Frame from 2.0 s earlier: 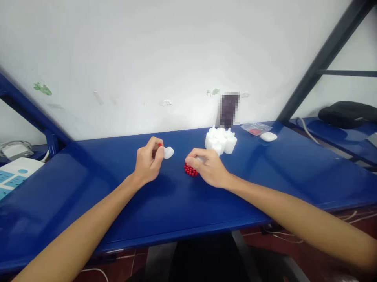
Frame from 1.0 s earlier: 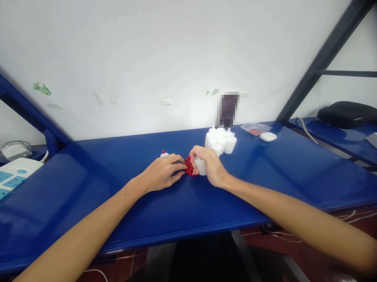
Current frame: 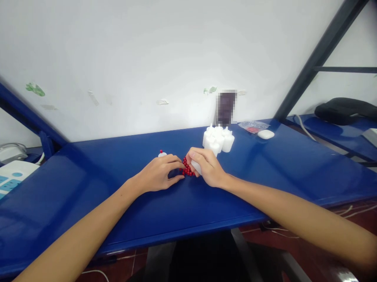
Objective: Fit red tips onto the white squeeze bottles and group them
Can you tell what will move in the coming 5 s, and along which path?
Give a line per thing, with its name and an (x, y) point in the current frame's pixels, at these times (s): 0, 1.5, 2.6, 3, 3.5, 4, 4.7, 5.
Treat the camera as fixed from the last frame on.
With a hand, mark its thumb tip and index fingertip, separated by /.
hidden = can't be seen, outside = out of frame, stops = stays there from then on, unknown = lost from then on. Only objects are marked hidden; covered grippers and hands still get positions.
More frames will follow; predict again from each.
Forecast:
white squeeze bottle: (196, 166) (197, 164) (185, 157) (193, 165) (189, 164) (192, 164) (192, 164) (198, 162)
left hand: (182, 176)/(185, 171) (183, 174)/(186, 175) (176, 154)/(177, 153) (160, 149)/(160, 148) (180, 163)/(182, 157) (183, 169)/(188, 166) (187, 166)/(188, 162) (157, 141)/(156, 138)
right hand: (189, 152)/(191, 166) (191, 152)/(191, 167) (183, 159)/(184, 156) (188, 154)/(195, 173) (184, 157)/(184, 160) (181, 168)/(184, 164) (183, 162)/(182, 159) (180, 164)/(187, 161)

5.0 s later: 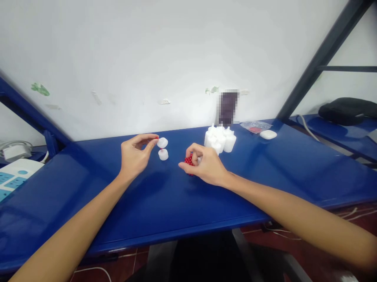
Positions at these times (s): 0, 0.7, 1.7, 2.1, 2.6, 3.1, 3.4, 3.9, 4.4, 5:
white squeeze bottle: (199, 161) (198, 170) (195, 174) (197, 168) (190, 157) (196, 152) (199, 156) (195, 151) (194, 165) (193, 167)
left hand: (159, 140)/(158, 137) (186, 169)/(191, 162) (190, 174)/(198, 167) (170, 146)/(165, 143) (162, 143)/(161, 142) (179, 168)/(184, 165) (188, 176)/(193, 173) (191, 181)/(196, 181) (184, 166)/(187, 164) (184, 168)/(186, 169)
right hand: (181, 164)/(189, 160) (190, 164)/(191, 158) (193, 171)/(187, 167) (190, 161)/(188, 150) (185, 153)/(177, 153) (192, 143)/(187, 152) (198, 142)/(193, 158) (189, 150)/(189, 154) (185, 164)/(196, 171) (184, 165)/(194, 175)

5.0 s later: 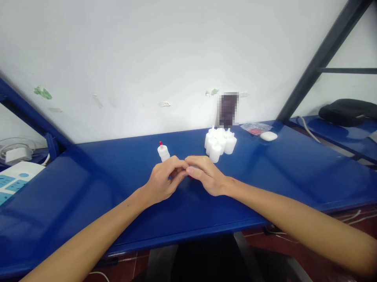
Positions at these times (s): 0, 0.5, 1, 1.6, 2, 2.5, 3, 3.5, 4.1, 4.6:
white squeeze bottle with red tip: (163, 153) (163, 153) (163, 153) (163, 153) (163, 153) (161, 153) (156, 150) (157, 147) stops
white squeeze bottle: (193, 169) (193, 171) (191, 171) (174, 148) (160, 142) hidden hidden hidden hidden hidden
white squeeze bottle: (215, 153) (215, 153) (215, 153) (215, 153) (215, 153) (215, 153) (213, 163) (215, 171) (204, 155) (205, 160)
left hand: (184, 170)/(187, 171) (186, 172)/(191, 171) (188, 173)/(196, 170) (166, 147)/(168, 147) (157, 137)/(157, 138) (161, 142)/(162, 143) (150, 137)/(152, 133) (185, 175)/(182, 178) (187, 177)/(193, 174) (189, 179)/(193, 176)
right hand: (185, 168)/(194, 177) (185, 169)/(190, 180) (186, 169)/(200, 178) (192, 155)/(189, 148) (222, 147)/(221, 142) (230, 149)/(223, 142) (212, 156)/(216, 156) (208, 169)/(206, 174) (199, 160)/(199, 163) (198, 160)/(198, 163)

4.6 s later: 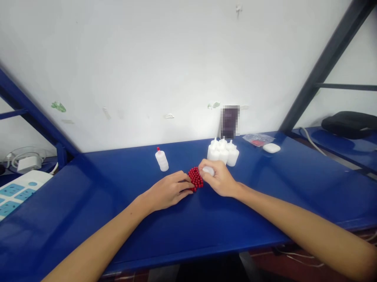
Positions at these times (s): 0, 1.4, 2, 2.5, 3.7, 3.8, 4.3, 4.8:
white squeeze bottle: (208, 171) (206, 170) (205, 170) (204, 171) (203, 187) (203, 185) (198, 181) (208, 172)
left hand: (192, 190)/(196, 187) (202, 196)/(183, 187) (200, 192)/(188, 188) (197, 190)/(188, 191) (195, 188)/(186, 196) (196, 189)/(188, 196) (192, 183)/(180, 192) (179, 170)/(167, 180)
right hand: (202, 171)/(201, 174) (201, 174)/(200, 176) (200, 174)/(199, 176) (199, 174)/(199, 176) (191, 191)/(207, 190) (191, 192)/(207, 192) (191, 181)/(196, 182) (197, 173)/(202, 179)

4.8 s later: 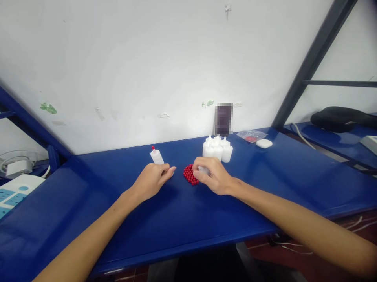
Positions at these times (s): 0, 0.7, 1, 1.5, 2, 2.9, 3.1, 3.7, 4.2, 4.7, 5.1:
white squeeze bottle: (203, 171) (197, 184) (196, 184) (202, 168) (201, 172) (189, 176) (202, 173) (199, 181) (199, 179) (200, 176) (200, 174)
left hand: (175, 170)/(163, 181) (193, 188)/(183, 193) (195, 190)/(186, 193) (165, 159)/(150, 169) (183, 175)/(167, 183) (183, 172)/(172, 183) (167, 155)/(150, 167) (190, 180)/(179, 180) (195, 184)/(195, 183) (195, 189)/(199, 189) (172, 162)/(175, 162)
right hand: (192, 172)/(197, 178) (189, 191)/(190, 182) (191, 192)/(188, 183) (189, 165)/(193, 169) (195, 172)/(199, 179) (188, 180)/(188, 173) (192, 170)/(194, 170) (193, 172)/(190, 166) (194, 184)/(190, 175) (195, 186)/(191, 177) (192, 171)/(190, 160)

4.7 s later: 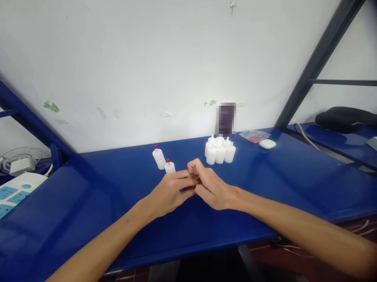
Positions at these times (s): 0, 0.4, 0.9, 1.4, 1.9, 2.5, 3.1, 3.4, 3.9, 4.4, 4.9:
white squeeze bottle: (202, 177) (203, 175) (206, 177) (203, 186) (204, 190) (204, 190) (168, 160) (169, 162) (166, 159) stops
white squeeze bottle: (230, 154) (230, 154) (230, 154) (230, 154) (230, 154) (230, 154) (230, 154) (230, 154) (232, 169) (206, 158) (204, 171)
left hand: (198, 190)/(201, 189) (175, 162)/(177, 162) (165, 160)/(172, 150) (201, 182)/(202, 176) (199, 186)/(201, 187) (202, 186)/(204, 187) (166, 154)/(166, 147) (168, 152)/(168, 149) (164, 149)/(164, 149) (194, 185)/(200, 179) (191, 186)/(198, 182)
right hand: (198, 187)/(194, 178) (195, 171)/(192, 160) (199, 167)/(195, 161) (199, 177)/(195, 163) (200, 188)/(194, 170) (200, 184)/(196, 170) (235, 133)/(231, 123) (244, 148)/(241, 142) (231, 163)/(232, 163) (201, 160)/(195, 157) (203, 173)/(203, 177)

